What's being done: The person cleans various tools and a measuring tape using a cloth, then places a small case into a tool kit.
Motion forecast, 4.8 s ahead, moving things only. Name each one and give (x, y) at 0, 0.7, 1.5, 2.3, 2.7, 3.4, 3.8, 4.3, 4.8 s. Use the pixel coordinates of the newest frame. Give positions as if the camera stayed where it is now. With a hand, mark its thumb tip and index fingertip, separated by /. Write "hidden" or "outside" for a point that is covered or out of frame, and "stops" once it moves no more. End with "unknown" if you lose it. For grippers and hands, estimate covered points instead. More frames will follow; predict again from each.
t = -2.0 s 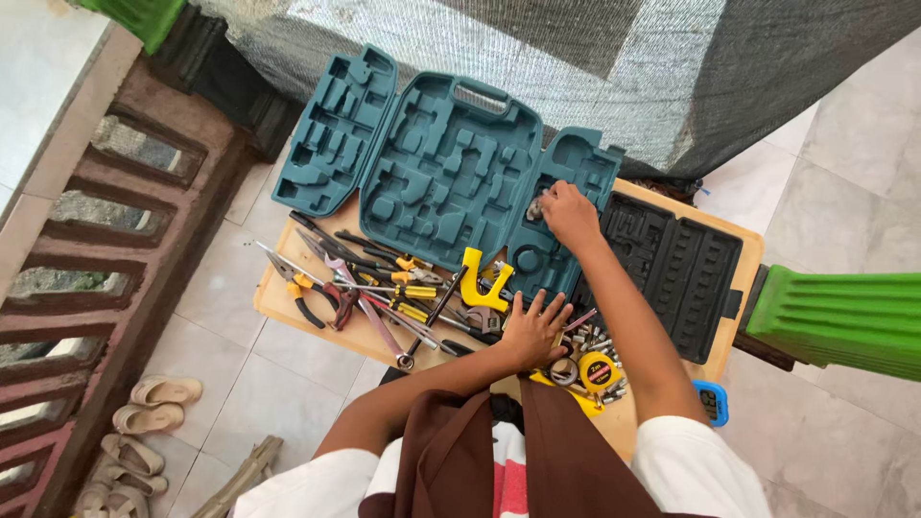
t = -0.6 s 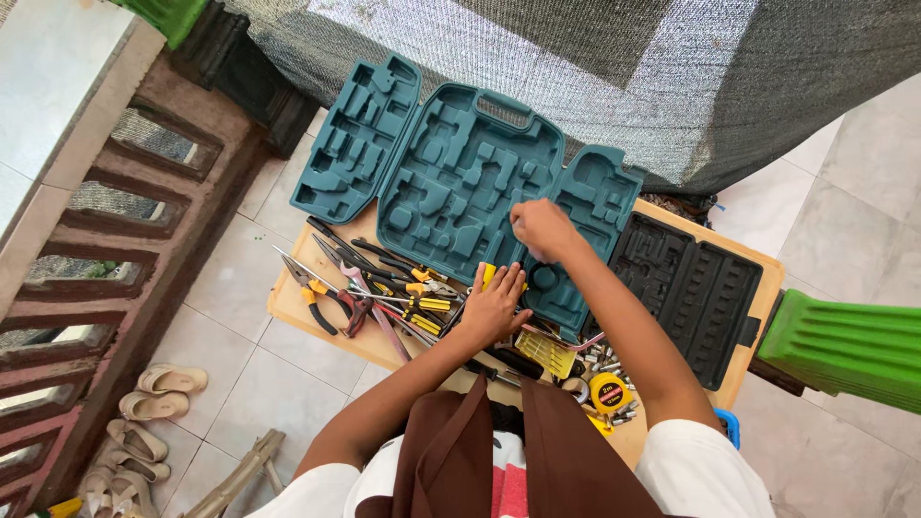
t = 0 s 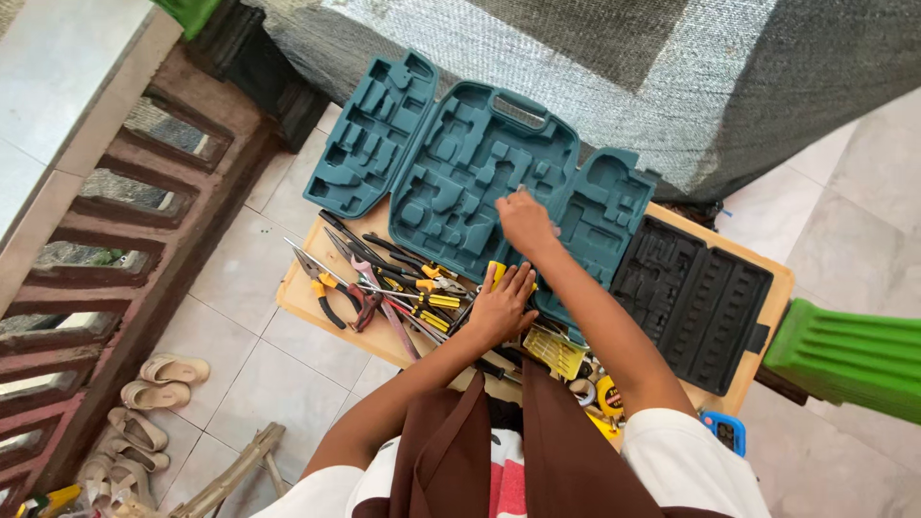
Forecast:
grey-mauve cloth: (520, 191) (509, 243) (620, 352) (626, 385) (622, 404) (597, 342) (627, 338) (625, 345) (689, 383)
small yellow screwdriver case with clear lid: (554, 351) (554, 351) (564, 357) (586, 353) (584, 334) (610, 308) (614, 328) (620, 357) (625, 360)
left hand: (534, 313)/(529, 271) (534, 314)/(529, 272) (553, 372)/(540, 343) (561, 341)/(563, 338) (558, 322)/(608, 310) (592, 327)/(593, 297) (590, 319)/(612, 294) (587, 347)/(626, 315) (636, 378)/(642, 344)
right hand: (507, 212)/(508, 208) (513, 232)/(507, 224) (634, 347)/(633, 332) (609, 398)/(633, 361) (626, 421)/(638, 408) (630, 365)/(621, 343) (649, 372)/(642, 347) (647, 379)/(641, 362) (703, 391)/(706, 374)

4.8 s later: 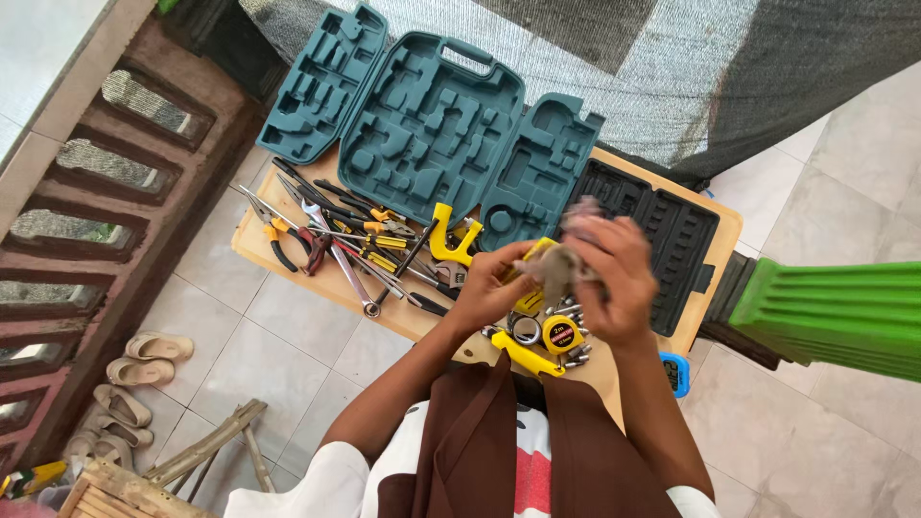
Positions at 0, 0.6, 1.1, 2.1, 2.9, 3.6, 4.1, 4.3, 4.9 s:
grey-mauve cloth: (563, 256) (576, 259) (547, 279) (528, 258) (531, 260) (514, 249) (592, 264) (604, 267) (534, 256)
small yellow screwdriver case with clear lid: (534, 268) (536, 261) (502, 245) (521, 236) (505, 237) (496, 247) (537, 242) (542, 261) (529, 249)
left hand: (539, 278)/(546, 247) (525, 270)/(529, 242) (489, 243)/(486, 219) (466, 215)/(516, 199) (461, 215)/(488, 194) (462, 234)/(472, 216) (501, 244)/(520, 226) (507, 243)/(522, 229) (497, 255)/(504, 221)
right hand: (577, 265)/(576, 244) (591, 257)/(596, 236) (567, 297)/(554, 275) (518, 300)/(502, 269) (534, 316)/(516, 274) (506, 280)/(517, 237) (550, 283)/(551, 280) (543, 313)/(536, 307) (530, 288)/(542, 238)

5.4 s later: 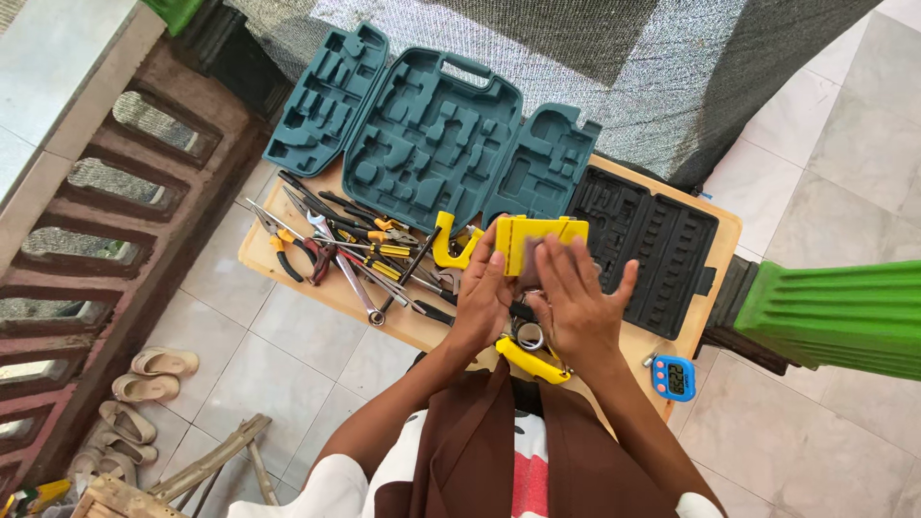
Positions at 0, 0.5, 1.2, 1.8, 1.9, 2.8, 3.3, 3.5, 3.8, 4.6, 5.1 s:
grey-mauve cloth: (532, 263) (535, 279) (555, 289) (561, 263) (533, 269) (541, 252) (548, 250) (595, 279) (552, 262) (541, 309) (563, 273)
small yellow screwdriver case with clear lid: (541, 246) (545, 257) (537, 269) (537, 276) (539, 273) (526, 270) (529, 268) (549, 259) (540, 257) (535, 256) (544, 267)
left hand: (496, 255)/(502, 223) (501, 265)/(509, 225) (516, 284)/(523, 239) (511, 298)/(519, 250) (515, 297)/(523, 252) (506, 280)/(515, 249) (501, 281)/(505, 251) (512, 285)/(514, 254) (508, 277)/(512, 243) (506, 280)/(510, 245) (520, 289)/(525, 253)
right hand: (525, 295)/(540, 249) (545, 292)/(540, 263) (565, 278)/(561, 247) (557, 276)/(566, 236) (536, 285)/(545, 244) (537, 277)/(550, 235) (545, 277)/(554, 236) (529, 299)/(531, 260) (544, 283)/(549, 246) (567, 272)/(573, 236) (568, 265)/(577, 226)

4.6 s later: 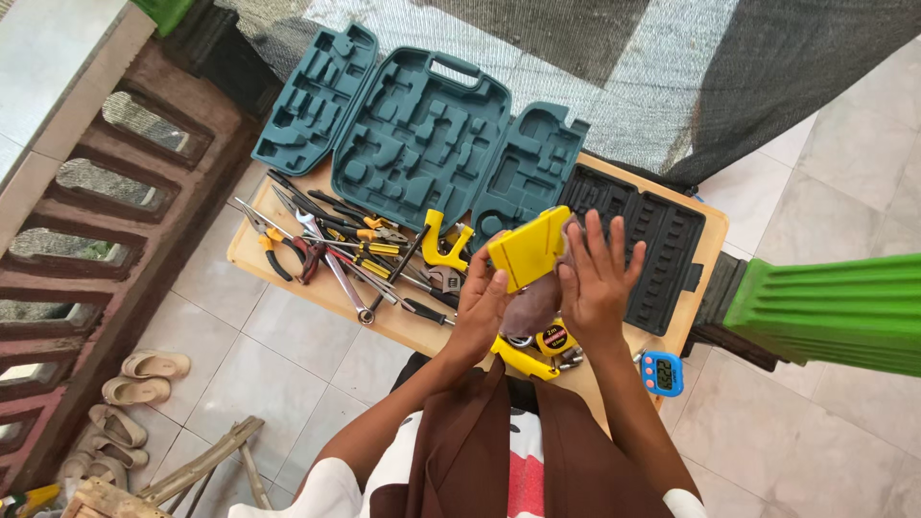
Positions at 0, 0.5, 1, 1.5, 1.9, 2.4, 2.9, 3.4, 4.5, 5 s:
grey-mauve cloth: (535, 302) (557, 266) (555, 239) (561, 234) (573, 245) (572, 208) (547, 299) (583, 230) (570, 226) (572, 230)
small yellow screwdriver case with clear lid: (530, 249) (539, 260) (538, 265) (541, 266) (545, 260) (547, 246) (519, 235) (519, 185) (515, 170) (512, 173)
left hand: (501, 273)/(505, 239) (515, 282)/(520, 247) (522, 283)/(527, 245) (526, 288)/(529, 249) (526, 300)/(525, 258) (535, 292)/(529, 254) (486, 252)/(493, 225) (502, 227)/(489, 202) (497, 220)/(495, 188) (496, 217)/(492, 201)
right hand: (561, 265)/(567, 230) (563, 258)/(571, 220) (550, 263)/(557, 223) (556, 264)/(567, 223) (561, 260)/(590, 208) (572, 234)/(588, 189) (567, 258)/(561, 232) (528, 206)/(533, 192) (513, 203)/(517, 195) (521, 207)/(515, 196)

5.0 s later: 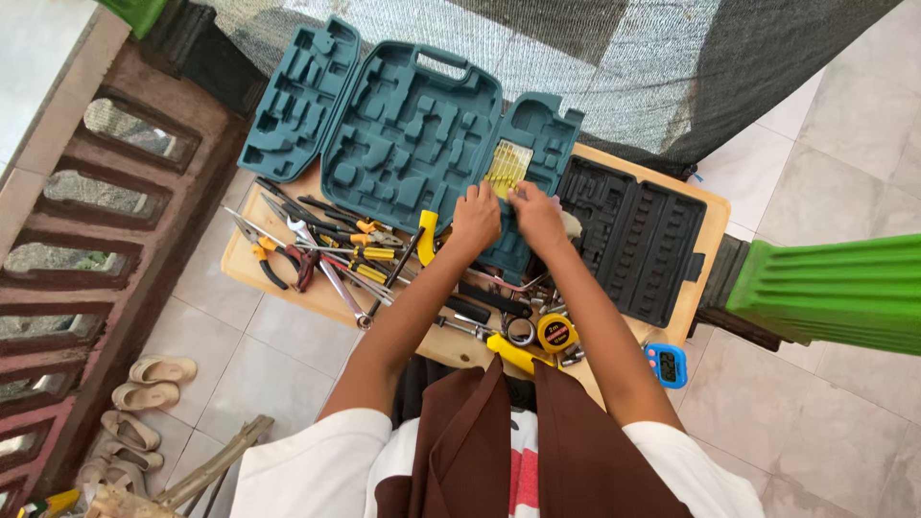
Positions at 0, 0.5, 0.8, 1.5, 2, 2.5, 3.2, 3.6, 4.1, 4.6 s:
grey-mauve cloth: (570, 226) (580, 235) (586, 240) (562, 266) (579, 334) (589, 343) (589, 248) (557, 233) (573, 290) (545, 277)
yellow measuring tape: (557, 332) (557, 332) (557, 332) (557, 332) (559, 336) (563, 324) (556, 267) (537, 261) (536, 273) (529, 280)
left hand: (492, 214)/(488, 197) (497, 220)/(504, 189) (503, 220)/(503, 192) (549, 285)/(543, 258) (545, 351)/(544, 319) (555, 328)/(549, 296) (552, 286)/(543, 264) (536, 281)/(528, 256) (524, 300)/(517, 265) (517, 296)/(507, 268)
right hand: (517, 203)/(511, 192) (541, 214)/(534, 208) (598, 214)/(588, 204) (576, 269)/(579, 250) (562, 342)/(579, 315) (569, 332)/(579, 313) (612, 282)/(607, 255) (561, 287)/(552, 253) (601, 280)/(587, 252) (558, 292)/(561, 263)

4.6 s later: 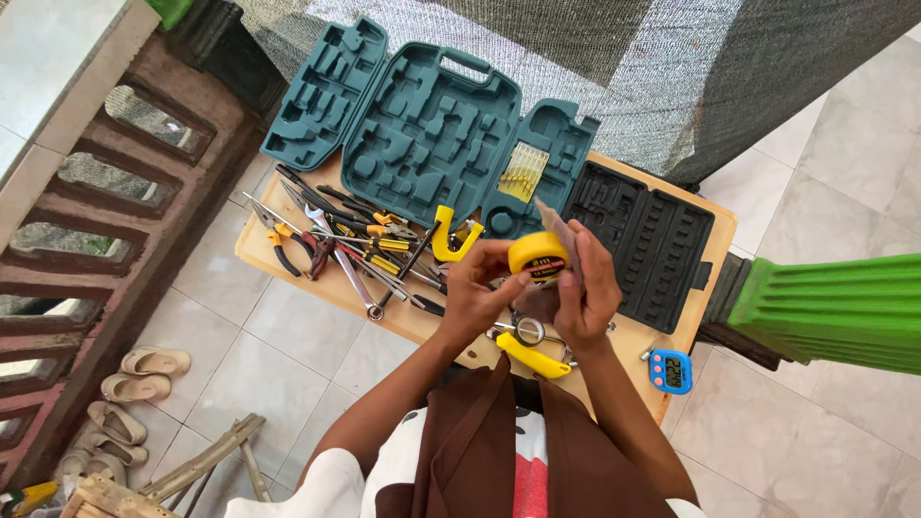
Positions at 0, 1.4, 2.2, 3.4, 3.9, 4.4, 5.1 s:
grey-mauve cloth: (557, 252) (529, 225) (539, 265) (546, 214) (559, 205) (580, 243) (556, 251)
yellow measuring tape: (540, 259) (522, 229) (521, 232) (529, 235) (534, 242) (545, 254) (529, 273)
left hand: (527, 273)/(519, 247) (507, 248)/(503, 223) (495, 238)/(501, 216) (512, 249)/(535, 242) (519, 261)/(529, 233) (528, 279)/(530, 242) (529, 284)/(529, 251)
right hand: (569, 268)/(573, 238) (514, 281)/(520, 240) (561, 254)/(560, 232) (539, 266)/(548, 233) (550, 261)/(560, 224) (600, 251)/(602, 225) (579, 279)/(576, 265)

